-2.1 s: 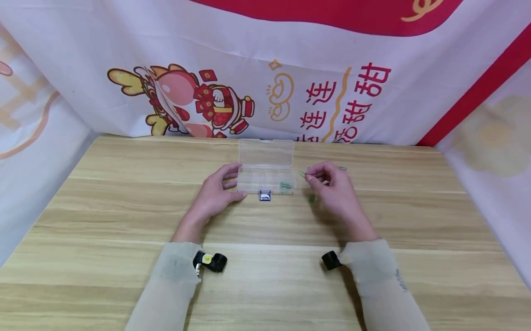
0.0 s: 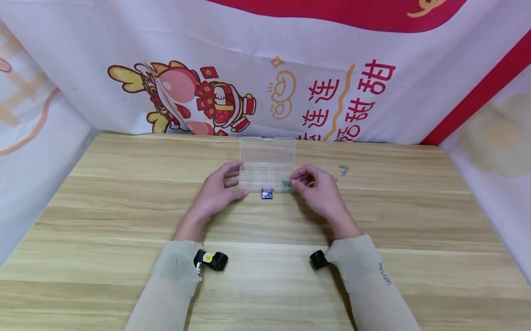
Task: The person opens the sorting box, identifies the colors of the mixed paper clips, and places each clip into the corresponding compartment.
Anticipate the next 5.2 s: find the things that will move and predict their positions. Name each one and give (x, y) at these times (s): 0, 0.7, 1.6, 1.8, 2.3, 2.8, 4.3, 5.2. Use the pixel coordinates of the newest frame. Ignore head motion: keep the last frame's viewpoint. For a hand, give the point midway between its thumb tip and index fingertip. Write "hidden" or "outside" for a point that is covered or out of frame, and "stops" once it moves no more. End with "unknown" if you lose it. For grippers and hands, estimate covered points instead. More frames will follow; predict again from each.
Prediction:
green paper clip: (313, 197) (313, 197) (313, 197) (313, 197) (313, 197) (323, 186) (302, 176) (290, 181)
right hand: (288, 179) (320, 181) (319, 186) (314, 191) (313, 194) (321, 182) (304, 175) (293, 181)

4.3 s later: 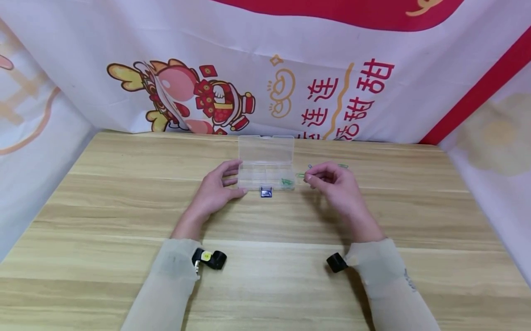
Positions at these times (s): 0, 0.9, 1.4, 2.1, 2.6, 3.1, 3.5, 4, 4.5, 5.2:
green paper clip: (301, 175) (289, 180) (287, 181) (287, 181) (285, 183) hidden hidden hidden hidden hidden
right hand: (303, 174) (292, 179) (288, 178) (289, 178) (286, 181) (309, 173) (333, 171) (316, 181) (317, 183) (320, 177)

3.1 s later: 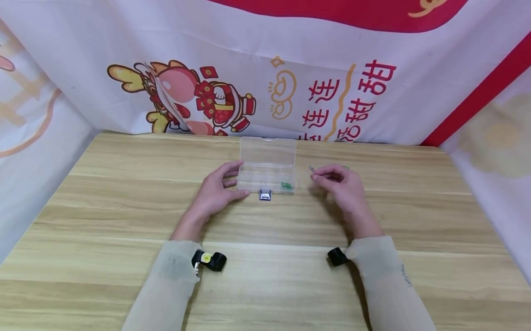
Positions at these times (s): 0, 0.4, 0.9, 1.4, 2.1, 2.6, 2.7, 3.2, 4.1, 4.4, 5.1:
blue paper clip: hidden (320, 183) (320, 181) (316, 183) (320, 177) (326, 168) (326, 167) (312, 170) (294, 171) (293, 171) (289, 169)
right hand: (310, 175) (334, 173) (317, 183) (318, 185) (321, 179) (327, 171) (326, 171) (313, 172) (296, 172) (294, 172) (291, 171)

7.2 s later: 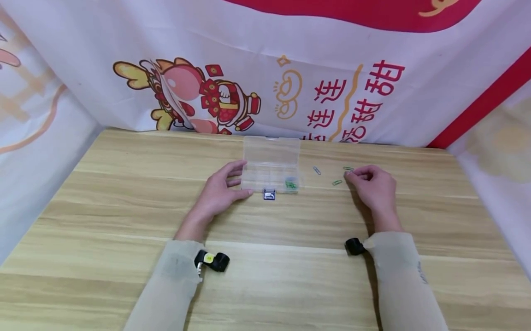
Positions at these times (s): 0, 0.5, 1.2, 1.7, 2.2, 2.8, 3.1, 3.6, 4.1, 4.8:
blue paper clip: (348, 173) (346, 172) (343, 172) (350, 165) (345, 161) (329, 162) (321, 163) (304, 167) (297, 168) (290, 178)
right hand: (346, 173) (346, 176) (345, 175) (349, 168) (343, 162) (327, 163) (320, 166) (305, 168) (299, 170) (298, 171)

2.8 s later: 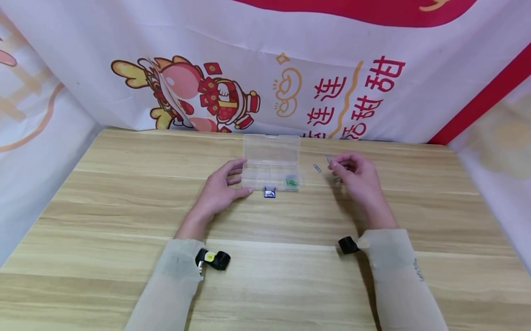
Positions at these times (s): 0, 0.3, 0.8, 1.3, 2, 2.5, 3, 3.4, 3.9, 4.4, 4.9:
blue paper clip: (329, 160) (321, 161) (305, 166) (297, 167) (290, 176) (290, 176) (290, 176) (290, 176) hidden hidden hidden
right hand: (328, 161) (320, 164) (305, 166) (299, 169) (298, 169) (297, 171) (297, 171) (297, 171) (320, 161) (340, 161) (339, 173)

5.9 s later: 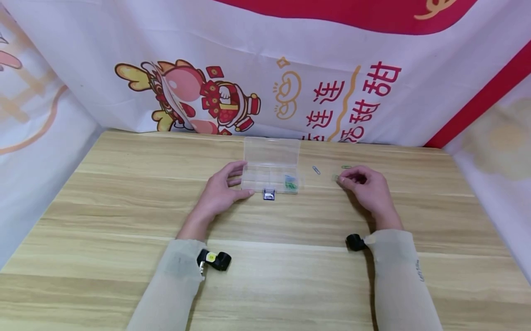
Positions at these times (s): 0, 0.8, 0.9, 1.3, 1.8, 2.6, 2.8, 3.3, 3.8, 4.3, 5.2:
green paper clip: (337, 177) (334, 166) (330, 166) (323, 167) (316, 169) (303, 173) (301, 174) (298, 176) (297, 177) (293, 182) hidden
right hand: (337, 176) (333, 167) (330, 167) (324, 167) (317, 169) (305, 174) (303, 175) (301, 177) (299, 178) (295, 181) (351, 166)

